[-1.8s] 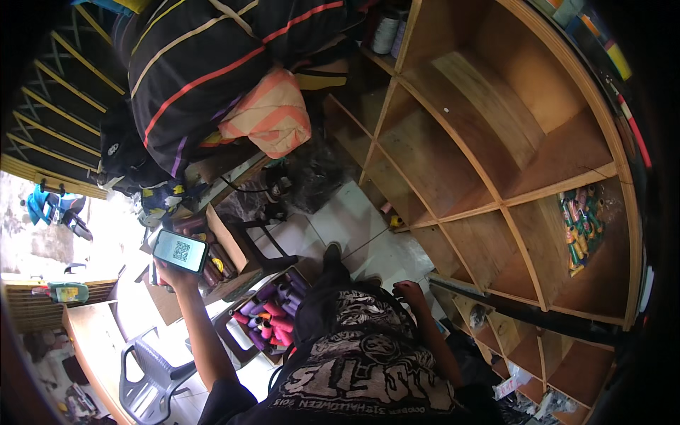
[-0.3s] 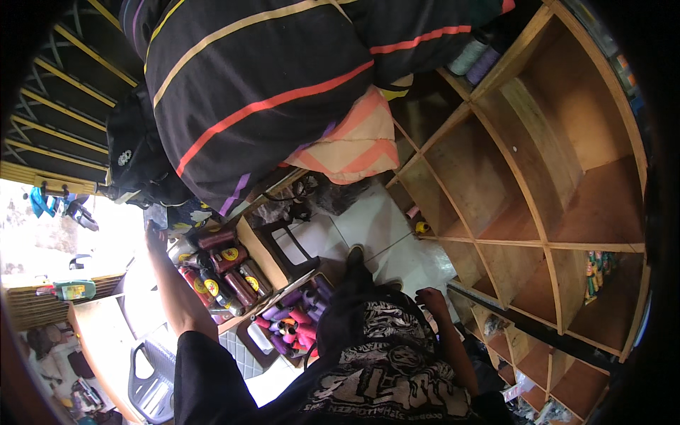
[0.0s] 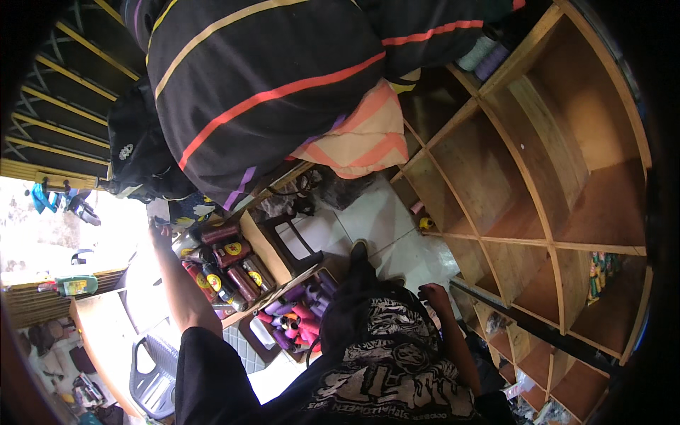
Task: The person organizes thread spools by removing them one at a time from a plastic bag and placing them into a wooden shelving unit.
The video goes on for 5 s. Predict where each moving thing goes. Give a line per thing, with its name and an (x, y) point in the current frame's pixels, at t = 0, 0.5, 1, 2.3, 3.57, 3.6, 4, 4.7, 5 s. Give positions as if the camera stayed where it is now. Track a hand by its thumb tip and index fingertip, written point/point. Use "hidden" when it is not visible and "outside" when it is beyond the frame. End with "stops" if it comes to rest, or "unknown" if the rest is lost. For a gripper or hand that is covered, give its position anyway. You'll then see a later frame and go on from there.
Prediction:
clear plastic bag of thread spools: (602, 274) (602, 274) (602, 274) (609, 291) (579, 389) (576, 392) (531, 394) (502, 389) (506, 396)
left hand: (148, 218)/(153, 217) (196, 232)/(204, 233) (426, 274)/(444, 271) (634, 265)/(637, 258) unknown
right hand: (423, 288)/(419, 290) (419, 288)/(418, 288) (431, 311)/(425, 316) (471, 345)/(470, 339) (499, 380)/(527, 354) (494, 384)/(519, 357) outside (480, 423)/(484, 413) (485, 380)/(482, 374)

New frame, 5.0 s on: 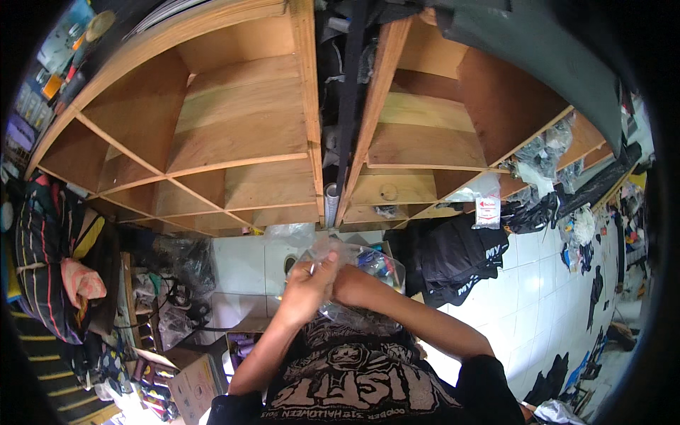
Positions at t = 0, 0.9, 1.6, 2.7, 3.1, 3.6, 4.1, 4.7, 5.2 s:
clear plastic bag of thread spools: (356, 278) (371, 291) (367, 287) (345, 270) (362, 266) (392, 279) (397, 282) (372, 261) (359, 253)
yellow thread spool: hidden (343, 294) (396, 87) (354, 58) stops
yellow thread spool: hidden hidden hidden hidden hidden hidden hidden (429, 130) (377, 69)
left hand: (331, 255)/(333, 279) (333, 252)/(326, 271) (322, 253)/(315, 281) (297, 241)/(298, 260) (321, 225)/(312, 250) (378, 240)/(367, 257) (385, 236)/(363, 260) (338, 214)/(330, 230) (309, 215)/(312, 224)
right hand: (328, 289)/(327, 284) (350, 306)/(345, 291) (388, 95)/(395, 90) (351, 54)/(355, 53) (397, 127)/(385, 124) (352, 274)/(348, 266) (351, 277)/(349, 266) (430, 133)/(430, 120) (376, 70)/(379, 60)

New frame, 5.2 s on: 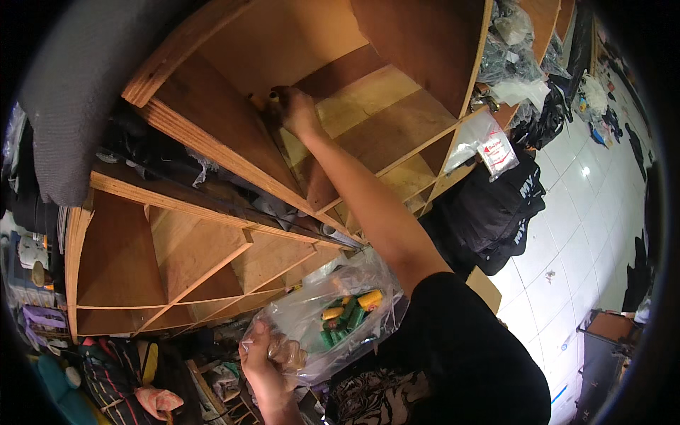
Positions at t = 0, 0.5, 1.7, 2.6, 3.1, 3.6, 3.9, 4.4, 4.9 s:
clear plastic bag of thread spools: (338, 319) (340, 317) (367, 334) (389, 336) (365, 324) (343, 303) (331, 301) (333, 287) (333, 290)
yellow thread spool: hidden hidden hidden hidden (364, 301) (293, 80) (280, 83) (276, 91) (275, 91)
left hand: (255, 320)/(269, 320) (266, 321)/(277, 334) (300, 302)/(306, 311) (361, 300)/(354, 322) (297, 289)/(290, 318) (270, 281)/(278, 285) (255, 274)/(269, 287) (261, 247)/(264, 279) (265, 258)/(263, 281)
right hand: (278, 100)/(274, 87) (256, 91)/(268, 86) (358, 320)/(349, 315) (359, 319)/(353, 316) (373, 301)/(353, 278) (290, 85)/(290, 69) (280, 85)/(285, 75) (285, 85)/(292, 75) (277, 94)/(279, 92)

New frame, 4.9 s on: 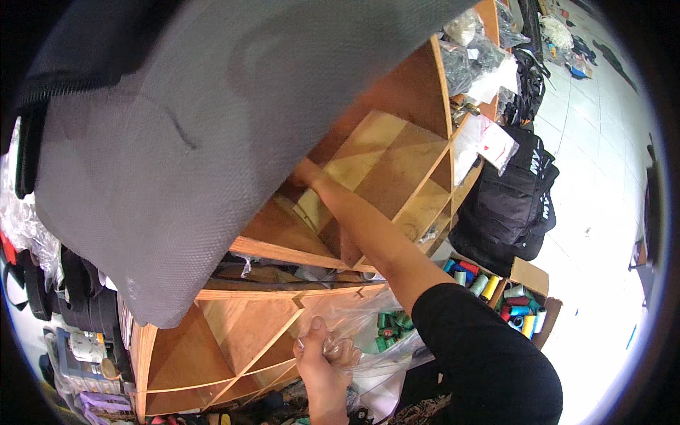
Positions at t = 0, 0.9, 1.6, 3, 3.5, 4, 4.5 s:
clear plastic bag of thread spools: (380, 331) (399, 344) (430, 343) (410, 334) (385, 346) (384, 343) (402, 344)
green thread spool: hidden hidden hidden (309, 159) (285, 158) (285, 157) (281, 166)
left hand: (318, 322)/(320, 340) (325, 325)/(328, 351) (403, 327)/(403, 343) (340, 332)/(345, 345) (335, 345)/(340, 348) (334, 346)/(338, 354) (343, 342)/(348, 352)
right hand: (282, 168)/(283, 165) (389, 331)/(383, 331) (401, 326)/(396, 320) (310, 160)/(310, 148) (288, 157)/(283, 149) (294, 159)/(288, 149) (363, 236)/(351, 236)

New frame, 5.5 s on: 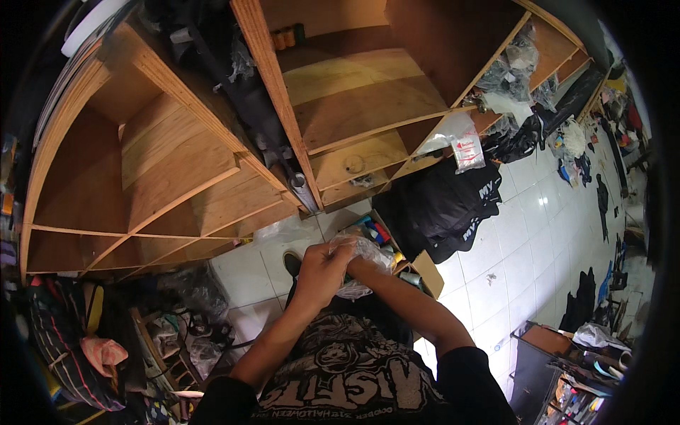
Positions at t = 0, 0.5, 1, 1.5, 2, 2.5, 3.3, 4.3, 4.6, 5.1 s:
clear plastic bag of thread spools: (359, 263) (343, 252) (354, 229) (330, 242) (308, 236) (311, 242) (352, 260) (355, 270) (331, 259) (337, 254)
green thread spool: hidden (357, 258) (379, 73) hidden hidden hidden (317, 28) stops
green thread spool: hidden hidden hidden hidden hidden hidden hidden hidden (355, 253) (392, 62)
left hand: (350, 239)/(346, 264) (321, 221)/(321, 235) (295, 199)/(291, 221) (273, 216)/(272, 231) (249, 225)/(249, 232) (252, 225)/(254, 238) (317, 237)/(322, 249) (323, 238)/(323, 263) (291, 231)/(292, 231) (268, 225)/(264, 248)
right hand: (335, 254)/(331, 249) (372, 272)/(358, 250) (380, 78)/(383, 60) (322, 41)/(322, 28) (316, 34)/(317, 27) (320, 38)/(323, 29) (325, 261)/(319, 256) (324, 269)/(319, 261) (358, 269)/(348, 239) (379, 70)/(379, 64)

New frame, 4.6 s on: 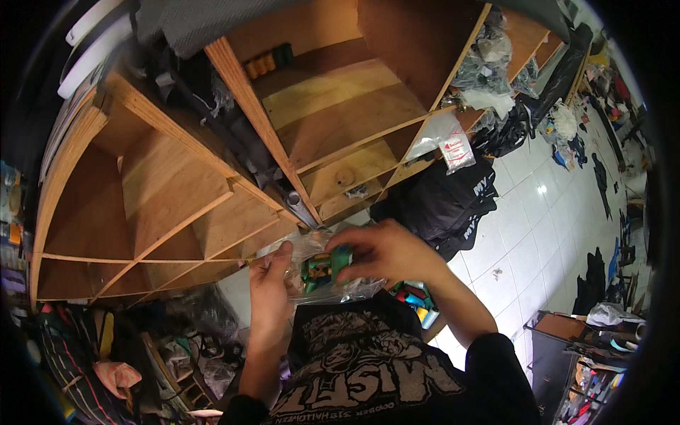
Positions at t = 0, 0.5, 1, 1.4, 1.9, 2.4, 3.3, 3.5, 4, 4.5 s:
clear plastic bag of thread spools: (324, 271) (327, 265) (333, 260) (315, 265) (310, 262) (317, 266) (334, 277) (337, 278) (342, 258) (328, 264)
green thread spool: (341, 262) (357, 80) (314, 49) hidden hidden hidden (302, 48) (302, 48) hidden hidden
green thread spool: hidden hidden hidden hidden hidden hidden hidden hidden (347, 218) (322, 58)
left hand: (284, 248)/(286, 247) (261, 243)/(260, 265) (247, 247)/(254, 278) (240, 256)/(244, 289) (234, 261)/(238, 291) (247, 258)/(249, 284) (304, 258)/(305, 276) (300, 256)/(303, 278) (281, 239)/(277, 257) (258, 245)/(255, 263)
right hand: (350, 278)/(338, 250) (353, 87)/(354, 80) (306, 55)/(316, 46) (301, 51)/(302, 43) (301, 55)/(303, 46) (310, 62)/(312, 53) (308, 280)/(306, 275) (314, 281)/(312, 277) (352, 224)/(339, 200) (319, 61)/(330, 53)

